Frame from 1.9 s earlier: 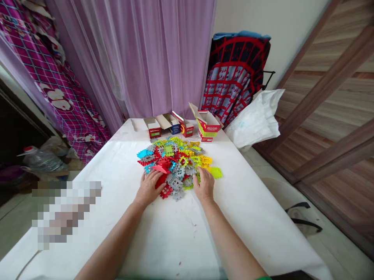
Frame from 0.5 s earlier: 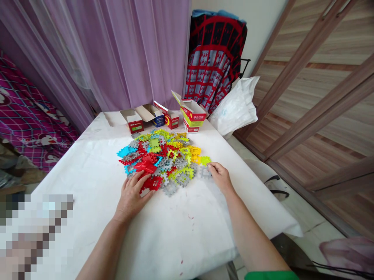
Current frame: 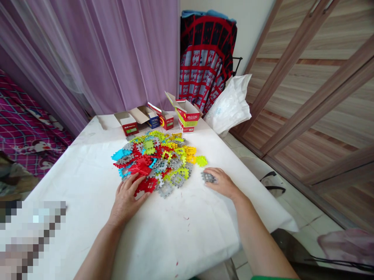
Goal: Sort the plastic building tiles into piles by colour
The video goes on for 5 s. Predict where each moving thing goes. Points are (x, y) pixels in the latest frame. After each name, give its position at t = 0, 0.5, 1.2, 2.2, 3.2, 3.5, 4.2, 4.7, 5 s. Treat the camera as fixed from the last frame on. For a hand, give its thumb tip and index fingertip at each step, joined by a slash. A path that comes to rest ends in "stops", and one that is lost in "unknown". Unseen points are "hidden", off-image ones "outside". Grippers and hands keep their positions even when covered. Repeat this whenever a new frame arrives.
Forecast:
grey window tile: (208, 177) (200, 178) (199, 174) (212, 170) (200, 175) (199, 174) (204, 144) (181, 147) (197, 152)
grey window tile: hidden hidden (186, 169) (186, 169) (197, 176) (198, 175) (204, 144) (181, 148) (197, 153)
left hand: (147, 191)/(144, 178) (147, 191)/(144, 178) (147, 190)/(145, 178) (147, 191)/(145, 177) (147, 190)/(145, 177) (147, 191)/(145, 177) (146, 191)/(145, 177) (136, 192)/(139, 177) (135, 190)/(139, 176)
right hand: (206, 182)/(203, 173) (199, 182)/(195, 175) (184, 181)/(180, 178) (213, 176)/(212, 168) (195, 180)/(203, 173) (198, 179)/(202, 171) (201, 145)/(204, 145) (178, 150)/(182, 146) (197, 155)/(200, 150)

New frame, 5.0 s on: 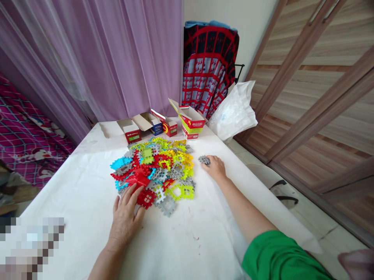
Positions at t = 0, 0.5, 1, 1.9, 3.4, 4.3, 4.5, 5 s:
grey window tile: hidden hidden hidden (162, 181) (205, 159) stops
left hand: (139, 203)/(143, 188) (137, 197)/(136, 187) (138, 195)/(138, 187) (163, 190)/(162, 190) (148, 195)/(154, 192) (124, 186)/(127, 182) (135, 186)/(132, 179) (133, 189)/(130, 181)
right hand: (203, 163)/(206, 157) (205, 162)/(207, 158) (180, 169)/(182, 167) (173, 195)/(169, 179) (209, 165)/(203, 155) (215, 167)/(216, 159) (198, 174)/(197, 165) (196, 176)/(193, 166)

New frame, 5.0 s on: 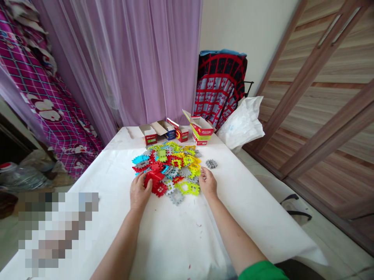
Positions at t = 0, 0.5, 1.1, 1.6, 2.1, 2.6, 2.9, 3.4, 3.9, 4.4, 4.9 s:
grey window tile: (212, 163) (212, 163) (212, 163) (212, 163) (212, 163) (212, 163) (212, 163) (212, 163) (211, 163) (219, 159) (235, 160)
solid grey tile: hidden hidden hidden (184, 176) (181, 179) (211, 172) (229, 169) (223, 163) stops
left hand: (150, 179)/(147, 173) (164, 197)/(166, 188) (170, 191)/(170, 184) (178, 179)/(177, 176) (177, 179)/(174, 180) (171, 178)/(171, 174) (170, 181)/(170, 176) (168, 178)/(167, 174) stops
right hand: (202, 176)/(200, 168) (190, 179)/(188, 173) (187, 174)/(185, 173) (188, 173)/(190, 174) (185, 190)/(182, 172) (210, 179)/(209, 167) (227, 175)/(228, 166) (224, 168)/(222, 158) (217, 168)/(205, 160) (223, 164)/(215, 156) (240, 165)/(230, 157)

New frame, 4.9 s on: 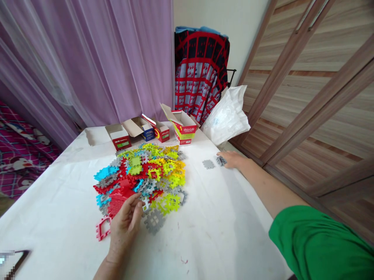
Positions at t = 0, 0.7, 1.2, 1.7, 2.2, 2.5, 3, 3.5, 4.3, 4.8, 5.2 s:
grey window tile: hidden hidden hidden hidden (159, 195) (160, 199) (157, 199) (160, 201) (155, 204) (157, 203) (158, 201)
left hand: (142, 205)/(140, 196) (136, 203)/(136, 194) (123, 199)/(124, 192) (147, 206)/(151, 199) (148, 204)/(147, 192) (153, 206)/(153, 194) (158, 209)/(152, 192) (158, 207)/(154, 199) (151, 204)/(151, 208) stops
right hand: (227, 165)/(216, 157) (207, 167)/(203, 160) (198, 171)/(196, 166) (164, 190)/(162, 185) (163, 193)/(166, 188) (162, 194)/(167, 193) (161, 198)/(165, 193) (165, 193)/(164, 189) (161, 211)/(158, 192) (161, 209)/(158, 189) (163, 206)/(161, 188)

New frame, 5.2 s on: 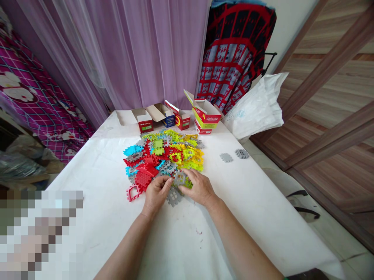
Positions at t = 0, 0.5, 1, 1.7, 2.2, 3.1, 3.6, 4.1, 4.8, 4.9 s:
grey window tile: (179, 179) (211, 171) (212, 171) (243, 151) (242, 152) stops
left hand: (172, 180)/(172, 182) (170, 180)/(171, 182) (171, 180)/(172, 182) (172, 180)/(172, 183) (172, 181)/(172, 183) (173, 181)/(173, 184) (168, 184)/(169, 186) (107, 207)/(110, 208) (151, 203)/(150, 185) (162, 203)/(164, 187)
right hand: (181, 185)/(181, 169) (215, 177)/(213, 163) (209, 173)/(214, 169) (243, 152)/(248, 149) (241, 154)/(245, 151) (238, 156)/(246, 150) (223, 169)/(223, 160) (216, 173)/(214, 166) (201, 183)/(196, 179) (191, 191)/(187, 186)

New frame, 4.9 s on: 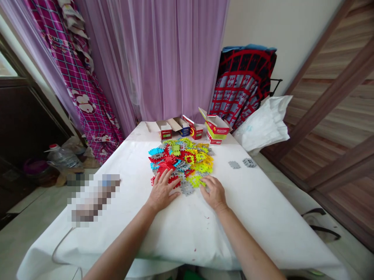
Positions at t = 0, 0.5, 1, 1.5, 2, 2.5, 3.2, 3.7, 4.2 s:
grey window tile: (187, 188) (187, 189) (188, 190) (190, 192) (191, 194) (194, 195) (251, 160) stops
left hand: (177, 191)/(179, 180) (174, 182)/(175, 175) (174, 184)/(177, 183) (185, 197)/(186, 187) (182, 194)/(184, 194) (178, 193)/(185, 194) (179, 189)/(181, 186) stops
right hand: (201, 184)/(198, 181) (188, 196)/(185, 183) (190, 196)/(185, 185) (194, 199)/(193, 189) (202, 196)/(195, 187) (197, 202)/(194, 187) (259, 165)/(251, 153) (256, 164)/(246, 153) (219, 170)/(214, 166)

